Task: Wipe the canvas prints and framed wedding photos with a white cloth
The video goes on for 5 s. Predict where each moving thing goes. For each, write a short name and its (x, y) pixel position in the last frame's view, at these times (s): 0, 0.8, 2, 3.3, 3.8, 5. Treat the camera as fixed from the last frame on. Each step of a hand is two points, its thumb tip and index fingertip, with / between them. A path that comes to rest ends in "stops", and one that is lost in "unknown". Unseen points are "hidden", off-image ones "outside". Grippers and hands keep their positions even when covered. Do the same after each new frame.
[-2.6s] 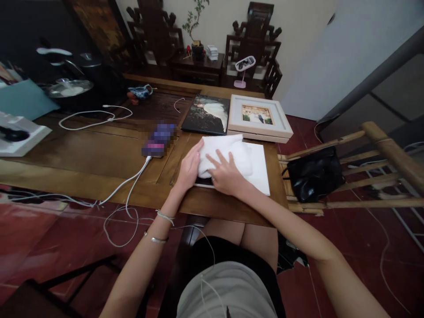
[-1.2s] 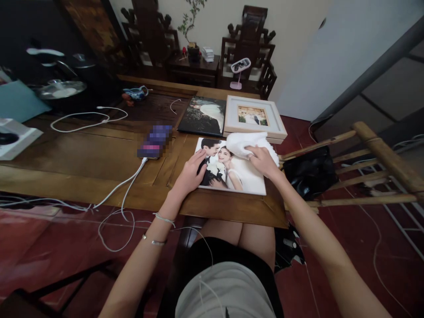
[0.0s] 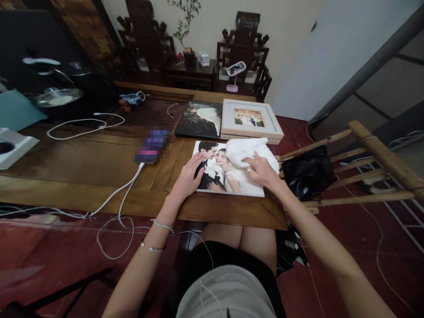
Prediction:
white cloth: (252, 155) (250, 149) (241, 160) (235, 192) (231, 144) (222, 158)
left hand: (204, 168)/(208, 156) (204, 167)/(208, 156) (204, 167)/(207, 155) (203, 167)/(206, 156) (202, 167)/(207, 155) (198, 163)/(202, 148)
right hand: (248, 167)/(239, 164) (248, 160)/(237, 157) (235, 179)/(226, 174) (237, 218)/(222, 218) (228, 151)/(221, 154) (211, 181)/(204, 177)

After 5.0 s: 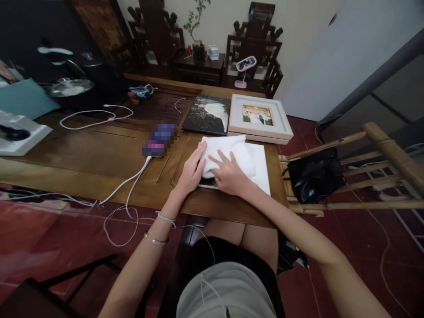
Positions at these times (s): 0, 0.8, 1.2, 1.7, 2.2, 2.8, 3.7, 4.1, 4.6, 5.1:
white cloth: (229, 155) (245, 147) (224, 142) (263, 163) (260, 174) (262, 180) (258, 167) (257, 176) (258, 150) (257, 188)
left hand: (205, 159)/(209, 144) (210, 164)/(214, 153) stops
right hand: (217, 177)/(210, 174) (238, 155)/(229, 157) (222, 148)/(213, 150) (259, 178)/(249, 176) (261, 190)/(249, 188) (260, 205)/(248, 203) (253, 186)/(241, 183) (259, 201)/(242, 198) (254, 164)/(241, 157) (259, 213)/(244, 213)

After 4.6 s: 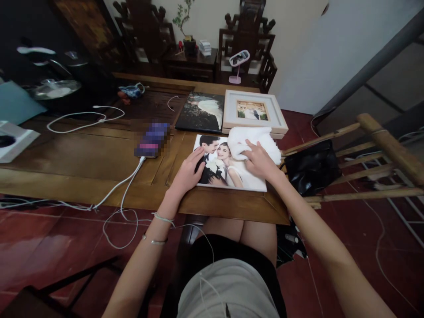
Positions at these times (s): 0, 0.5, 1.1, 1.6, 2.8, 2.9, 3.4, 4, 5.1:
white cloth: (253, 146) (253, 184) (251, 145) (251, 167) (251, 167) (250, 153) (238, 180) (239, 152) (215, 138)
right hand: (250, 160)/(237, 154) (256, 209)/(242, 210) (247, 158)/(235, 152) (249, 191)/(235, 188) (255, 188)/(236, 185) (248, 170)/(233, 166) (238, 205)/(222, 204) (228, 170)/(220, 164) (209, 150)/(196, 148)

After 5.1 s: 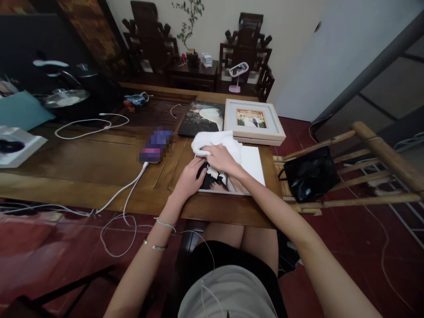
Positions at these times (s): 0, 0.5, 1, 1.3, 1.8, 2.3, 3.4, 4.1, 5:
white cloth: (216, 145) (253, 148) (257, 198) (253, 157) (255, 161) (252, 180) (235, 160) (234, 191) (231, 163)
right hand: (210, 156)/(197, 154) (251, 160)/(239, 155) (264, 225)/(244, 222) (257, 171)/(242, 168) (256, 176)/(242, 171) (253, 199)/(236, 194) (232, 175)/(219, 173) (233, 218)/(217, 214) (226, 178)/(216, 173)

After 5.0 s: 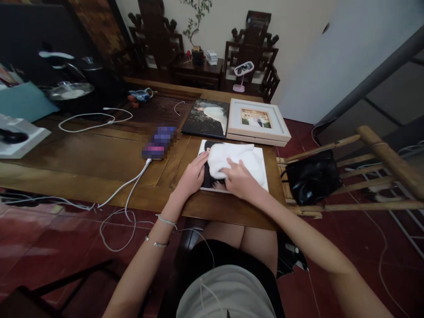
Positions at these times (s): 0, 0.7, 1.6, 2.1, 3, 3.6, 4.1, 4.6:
white cloth: (235, 163) (239, 154) (244, 153) (230, 144) (258, 175) (258, 164) (257, 177) (255, 157)
right hand: (229, 177)/(219, 172) (230, 167)/(220, 161) (239, 163)/(228, 164) (226, 154)/(217, 155) (260, 197)/(243, 193) (255, 181)/(243, 176) (262, 195)/(242, 192) (252, 171)/(238, 166)

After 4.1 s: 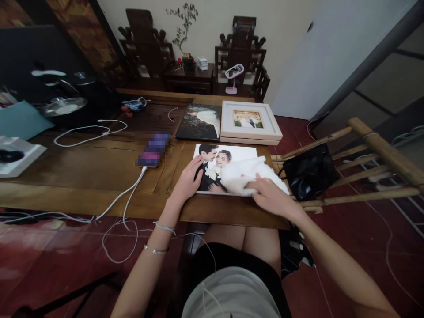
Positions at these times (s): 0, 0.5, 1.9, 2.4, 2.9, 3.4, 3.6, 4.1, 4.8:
white cloth: (252, 176) (249, 157) (234, 176) (220, 169) (243, 154) (248, 158) (263, 179) (247, 178) (309, 207)
white wedding portrait print with yellow stand: (227, 170) (227, 170) (227, 170) (227, 170) (227, 170) (227, 170) (221, 171) (212, 174) (287, 152)
left hand: (203, 170)/(207, 160) (201, 169)/(207, 158) (200, 169)/(206, 159) (193, 165)/(198, 150) (203, 170)/(207, 160) (202, 169)/(198, 155) (197, 163)/(193, 151) (176, 163)/(189, 149) (225, 178)/(224, 170)
right hand: (257, 194)/(238, 193) (247, 171)/(234, 166) (239, 195)/(220, 191) (214, 190)/(205, 191) (239, 168)/(225, 164) (243, 173)/(231, 168) (250, 196)/(248, 196) (234, 205)/(235, 214) (317, 176)/(331, 163)

